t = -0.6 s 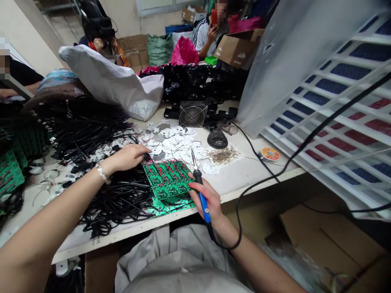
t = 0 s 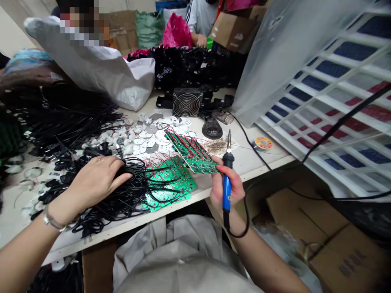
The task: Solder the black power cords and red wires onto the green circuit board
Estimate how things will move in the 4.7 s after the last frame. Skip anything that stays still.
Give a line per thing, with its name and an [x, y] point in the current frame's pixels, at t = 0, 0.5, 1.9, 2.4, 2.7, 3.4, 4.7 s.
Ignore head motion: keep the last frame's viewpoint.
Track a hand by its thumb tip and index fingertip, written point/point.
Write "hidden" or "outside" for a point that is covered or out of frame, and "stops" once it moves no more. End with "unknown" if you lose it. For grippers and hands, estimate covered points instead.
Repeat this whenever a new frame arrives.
blue soldering iron: [227, 179] [228, 178] [198, 191] [196, 189] [200, 188] [199, 191] [199, 192]
green circuit board with red wires: [192, 153] [189, 149] [167, 178] stops
black power cord: hidden hidden hidden hidden [65, 115] [10, 80] [105, 160]
left hand: [131, 175]/[125, 171] [132, 167]/[136, 158] [155, 194]/[159, 180] [155, 192]/[160, 173] [75, 113]/[76, 108] [17, 94]/[16, 93] [105, 177]/[103, 168]
right hand: [212, 172]/[215, 168] [213, 167]/[217, 166] [183, 194]/[185, 186] [181, 188]/[183, 181] [186, 188]/[190, 180] stops

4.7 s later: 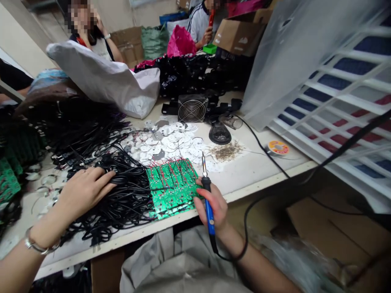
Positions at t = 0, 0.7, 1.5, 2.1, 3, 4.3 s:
blue soldering iron: [208, 203] [200, 208] [185, 219] [219, 270] [209, 277] [212, 270]
black power cord: [113, 169] [135, 205] [119, 212] stops
left hand: [113, 186]/[111, 176] [165, 198]/[169, 197] [149, 207]/[149, 213] [149, 210]/[148, 217] stops
right hand: [196, 198]/[196, 191] [184, 201]/[182, 196] [171, 209]/[163, 207] [198, 245]/[189, 243] [192, 253]/[182, 251] [196, 248]/[186, 243]

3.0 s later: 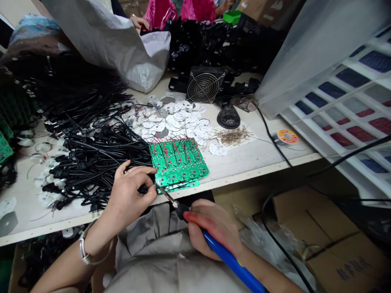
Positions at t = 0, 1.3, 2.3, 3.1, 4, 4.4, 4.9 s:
blue soldering iron: [211, 241] [215, 236] hidden [219, 225] [222, 215] [231, 206] [248, 209]
left hand: [152, 185]/[151, 191] [151, 184]/[150, 191] [151, 184]/[151, 192] [151, 184]/[151, 192] [152, 184]/[153, 189] [127, 142]/[128, 142] [119, 98]/[117, 96]
right hand: [194, 221]/[185, 218] [199, 217]/[190, 211] unknown

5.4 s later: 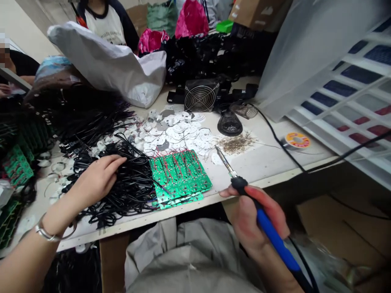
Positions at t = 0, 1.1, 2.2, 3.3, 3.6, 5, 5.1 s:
blue soldering iron: [260, 214] [243, 233] [197, 228] [203, 229] [204, 228] [202, 228] [201, 230]
black power cord: [113, 163] [126, 181] [120, 181] stops
left hand: [116, 172]/[128, 161] [153, 183]/[152, 187] [149, 181]/[148, 188] [149, 182]/[148, 188] [149, 182]/[148, 188] [154, 183]/[151, 189] [153, 183]/[151, 190]
right hand: [241, 199]/[245, 190] [221, 214]/[222, 206] [180, 208]/[174, 207] [187, 210]/[181, 207] [188, 208]/[182, 206] [186, 210]/[181, 207] [185, 211]/[179, 209]

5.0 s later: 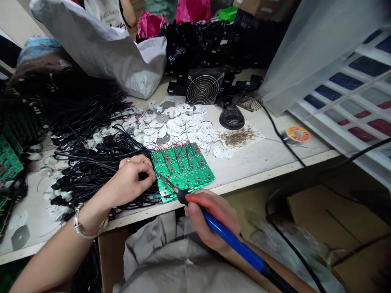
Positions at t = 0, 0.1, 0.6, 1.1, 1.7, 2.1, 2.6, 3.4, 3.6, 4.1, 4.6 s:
blue soldering iron: [211, 221] [210, 222] [203, 226] [210, 220] [208, 193] [207, 194] [208, 195] [209, 195] [209, 194] [209, 195] [253, 193]
black power cord: hidden hidden hidden hidden hidden hidden hidden [100, 103] [95, 104] outside [62, 98]
left hand: [156, 175]/[153, 183] [155, 176]/[152, 183] [152, 176]/[153, 182] [152, 176]/[152, 182] [152, 176]/[152, 183] [152, 176]/[152, 183] [152, 177]/[153, 182] [112, 111]/[110, 106] [110, 113]/[106, 108] outside unknown
right hand: [193, 202]/[187, 200] [191, 203]/[186, 202] [184, 206]/[179, 205] [191, 201]/[185, 198] [196, 183]/[197, 176] [195, 184]/[195, 178] [196, 184]/[196, 177] [197, 184]/[198, 177] [197, 184]/[197, 177] [198, 185]/[198, 179] [241, 178]/[247, 171]

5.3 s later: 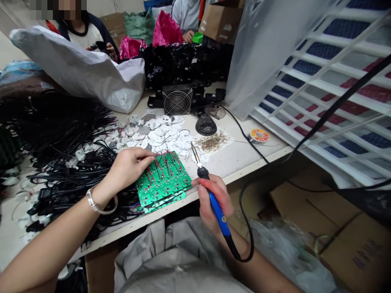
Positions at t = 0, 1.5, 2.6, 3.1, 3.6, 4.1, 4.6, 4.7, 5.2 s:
blue soldering iron: [213, 198] [196, 197] [198, 205] [179, 196] [182, 190] [191, 193] stops
black power cord: [115, 159] [107, 163] stops
left hand: [155, 159]/[157, 160] [144, 169]/[141, 174] [140, 167]/[138, 171] [140, 168]/[139, 172] [141, 168]/[139, 171] [140, 168]/[139, 172] [140, 168]/[139, 171] [140, 168]/[139, 171] [140, 166]/[143, 168]
right hand: [198, 186]/[197, 180] [182, 186]/[178, 179] [178, 189]/[171, 189] [162, 180]/[157, 183] [162, 175]/[157, 179] [173, 177]/[166, 179] [176, 178]/[169, 178] stops

